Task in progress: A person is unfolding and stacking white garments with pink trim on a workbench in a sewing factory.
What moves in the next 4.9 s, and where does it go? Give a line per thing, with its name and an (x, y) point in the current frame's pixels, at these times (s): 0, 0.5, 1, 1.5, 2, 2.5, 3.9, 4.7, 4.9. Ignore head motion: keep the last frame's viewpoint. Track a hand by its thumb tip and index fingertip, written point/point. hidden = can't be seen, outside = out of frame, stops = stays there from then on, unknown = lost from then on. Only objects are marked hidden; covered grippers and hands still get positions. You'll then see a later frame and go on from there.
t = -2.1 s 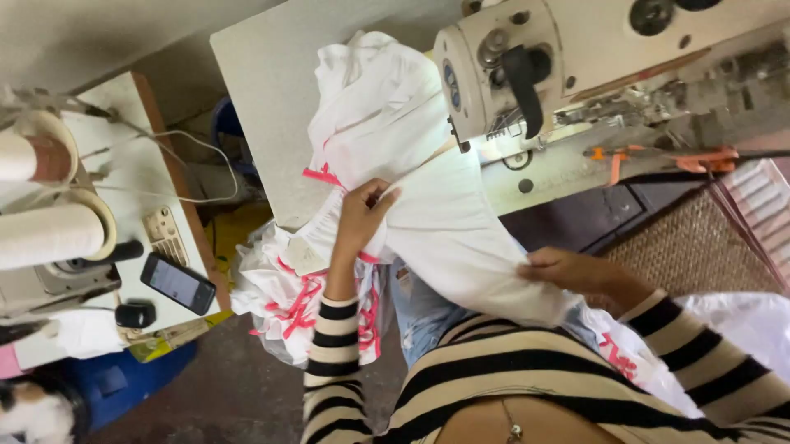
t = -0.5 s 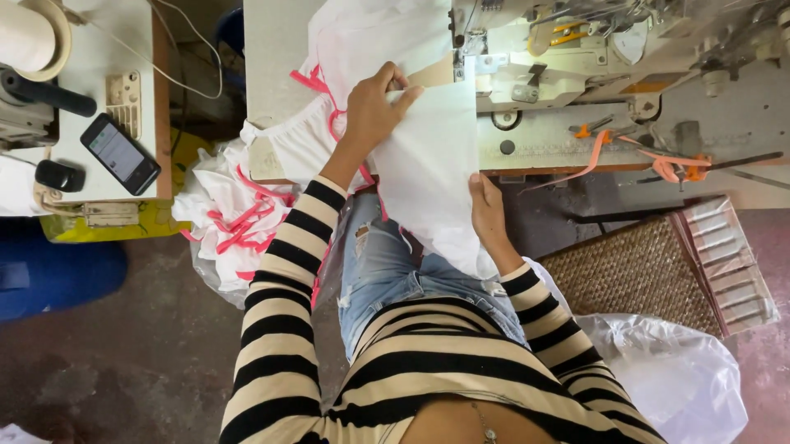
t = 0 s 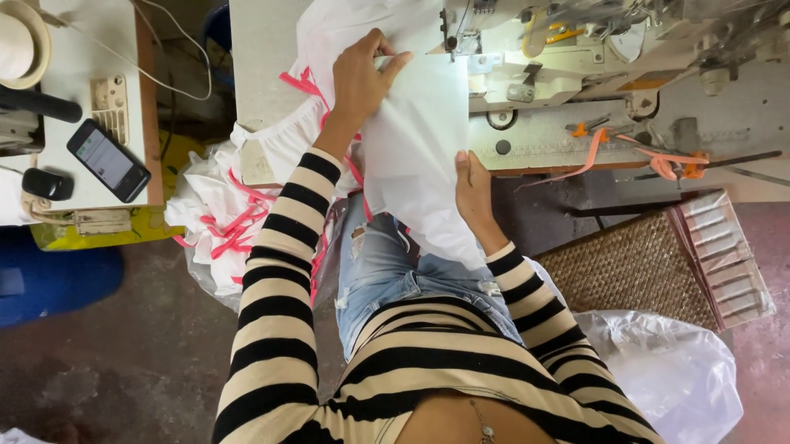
white garment with pink trim: (420, 148) (400, 114) (398, 103) (392, 92) (393, 84) (384, 105) (377, 94) (381, 72) (379, 52)
right hand: (462, 154)/(464, 177) (458, 135)/(456, 158) (465, 116)/(452, 132) (464, 166)/(462, 189) (462, 132)/(459, 154) (458, 102)/(449, 125) (473, 166)/(473, 166) (466, 211)/(458, 232) (464, 192)/(457, 212)

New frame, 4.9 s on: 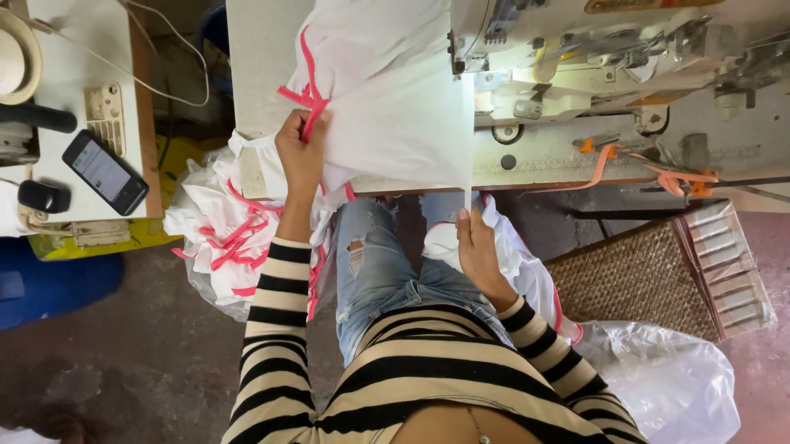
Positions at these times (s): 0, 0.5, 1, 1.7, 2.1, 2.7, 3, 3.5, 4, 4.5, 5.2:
white garment with pink trim: (383, 99) (392, 70) (401, 81) (366, 85) stops
white garment with pink trim: (518, 265) (518, 265) (500, 209) (517, 217) (446, 199) (436, 200) (444, 195) (448, 184) (440, 178) (456, 174) (439, 168)
left hand: (325, 113)/(321, 127) (318, 49)/(309, 74) (355, 46)/(329, 26) (417, 135)/(430, 166) (412, 143)/(407, 137) (415, 121)/(418, 101) (418, 114)/(405, 88) (431, 107)/(411, 106) (428, 93)/(407, 95) (430, 84)/(410, 86) (432, 78)/(408, 79)
right hand: (466, 212)/(459, 231) (466, 151)/(460, 172) (516, 194)/(505, 198) (439, 294)/(438, 291) (492, 170)/(494, 162) (475, 210)/(456, 213) (467, 201)/(457, 199) (464, 187)/(463, 186) (470, 186)/(474, 208) (478, 181)/(476, 201) (472, 172)/(464, 193)

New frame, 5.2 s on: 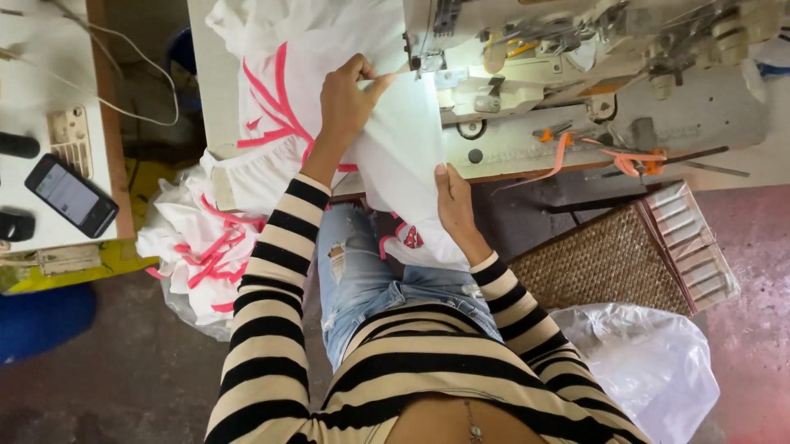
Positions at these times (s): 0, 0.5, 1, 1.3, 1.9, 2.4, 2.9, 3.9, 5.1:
white garment with pink trim: (407, 160) (402, 154) (414, 201) (424, 203) (414, 192) (410, 196) (402, 161) (398, 159) (403, 188)
white sewing thread: hidden hidden hidden outside outside (602, 9) hidden hidden (584, 13)
left hand: (395, 78)/(373, 81) (378, 55)/(359, 52) (712, 22)/(716, 9) outside/(727, 14) outside (566, 33)/(565, 37) (376, 160)/(347, 150) (352, 137)/(335, 141) (549, 24)/(561, 29)
right hand: (442, 167)/(437, 188) (432, 157)/(426, 175) (435, 147)/(434, 162) (437, 148)/(436, 165) (437, 148)/(439, 166) (435, 153)/(434, 169) (439, 148)/(433, 163) (434, 144)/(427, 163) (435, 147)/(434, 167)

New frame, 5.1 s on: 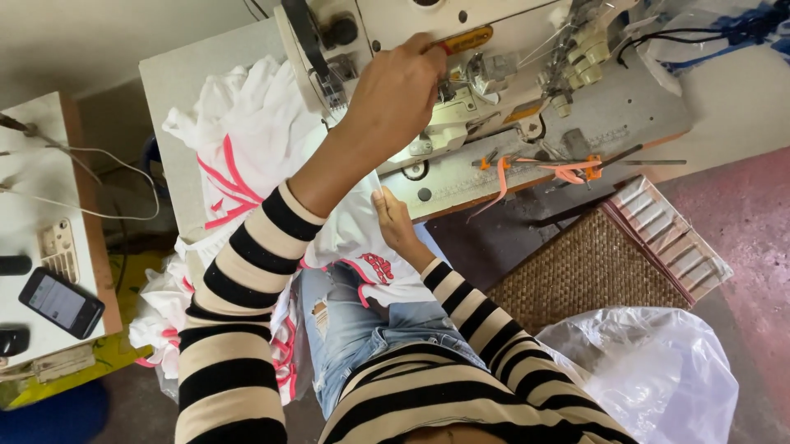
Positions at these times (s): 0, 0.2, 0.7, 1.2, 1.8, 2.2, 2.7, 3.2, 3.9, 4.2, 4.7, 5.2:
white garment with pink trim: (355, 234) (353, 228) (351, 227) (355, 224) (346, 210) (343, 205) (335, 208) (349, 215) (356, 226) (356, 229) (342, 205) (334, 201)
white sewing thread: (449, 62) (426, 69) (437, 79) (411, 67) hidden hidden hidden hidden (354, 99) (330, 102) hidden hidden
left hand: (424, 75)/(436, 77) (386, 82)/(411, 65) (410, 86)/(429, 85) (373, 73)/(377, 70) (317, 221)/(291, 214) (292, 235)/(282, 225) (286, 208)/(267, 217) (305, 163)/(303, 158) (356, 110)/(363, 116) (326, 118)/(332, 125) (317, 205)/(279, 196) (289, 211)/(283, 210)
right hand: (376, 191)/(382, 209) (376, 191)/(381, 208) (376, 191)/(381, 209) (374, 191)/(382, 209) (376, 188)/(370, 189) (387, 196)/(384, 200) (378, 190)/(376, 203) stops

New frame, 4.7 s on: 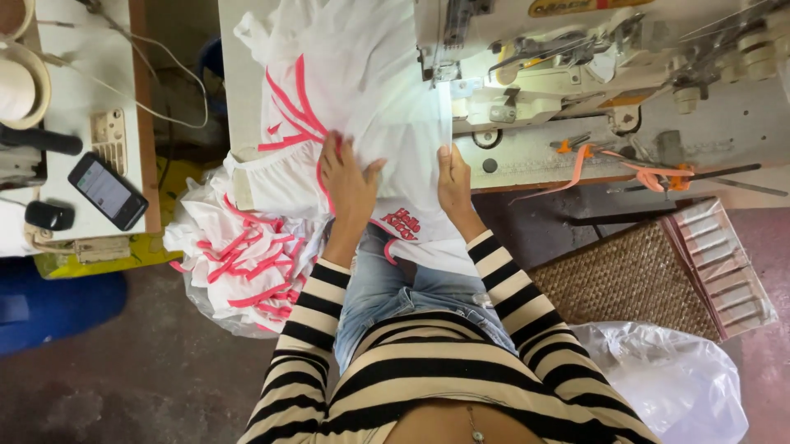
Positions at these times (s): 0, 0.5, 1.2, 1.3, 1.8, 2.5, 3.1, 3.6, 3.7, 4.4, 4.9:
white garment with pink trim: (407, 160) (400, 154) (396, 150) (394, 152) (394, 151) (405, 160) stops
left hand: (384, 155)/(348, 137) (353, 154)/(346, 151) (342, 141)/(335, 140) (341, 139)/(334, 139) (340, 132)/(335, 135) outside outside outside outside outside (367, 168)/(350, 157)
right hand: (446, 148)/(439, 161) (448, 146)/(442, 164) (445, 181)/(449, 180) (443, 182)/(449, 180) (443, 181)/(446, 177) (443, 181)/(446, 202) (445, 179)/(445, 200) (441, 179)/(441, 199) (442, 178)/(442, 199) (441, 177)/(441, 197) (448, 178)/(443, 178)

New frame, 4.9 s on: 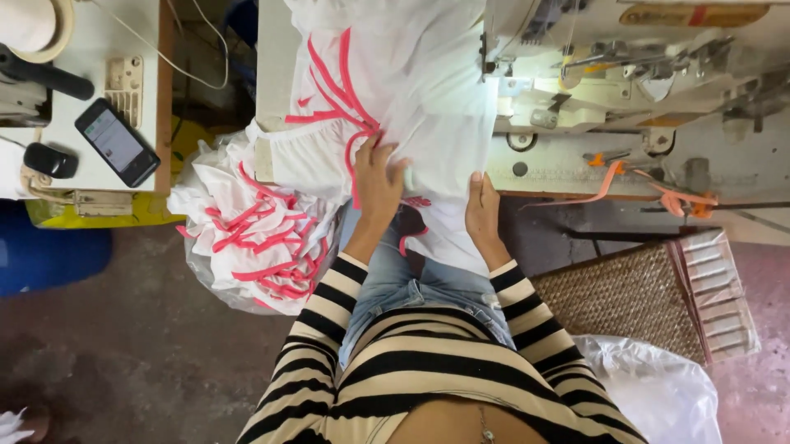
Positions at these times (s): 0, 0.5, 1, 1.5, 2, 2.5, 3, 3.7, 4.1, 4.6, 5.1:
left hand: (405, 156)/(389, 143) (390, 158)/(386, 162) (393, 151)/(385, 154) (392, 146)/(384, 149) (390, 138)/(380, 140) (390, 128)/(380, 132) (390, 123)/(380, 128) (389, 116)/(380, 120) (390, 100)/(382, 108) (406, 122)/(371, 95) (377, 147)/(372, 151)
right hand: (479, 177)/(471, 175) (479, 182)/(469, 188) (480, 182)/(469, 185) (479, 178)/(473, 177) (476, 174)/(471, 175) (478, 185)/(467, 196) (476, 200)/(466, 219) (475, 198)/(466, 199) (478, 182)/(476, 203) (479, 171)/(479, 192) (481, 174)/(472, 188)

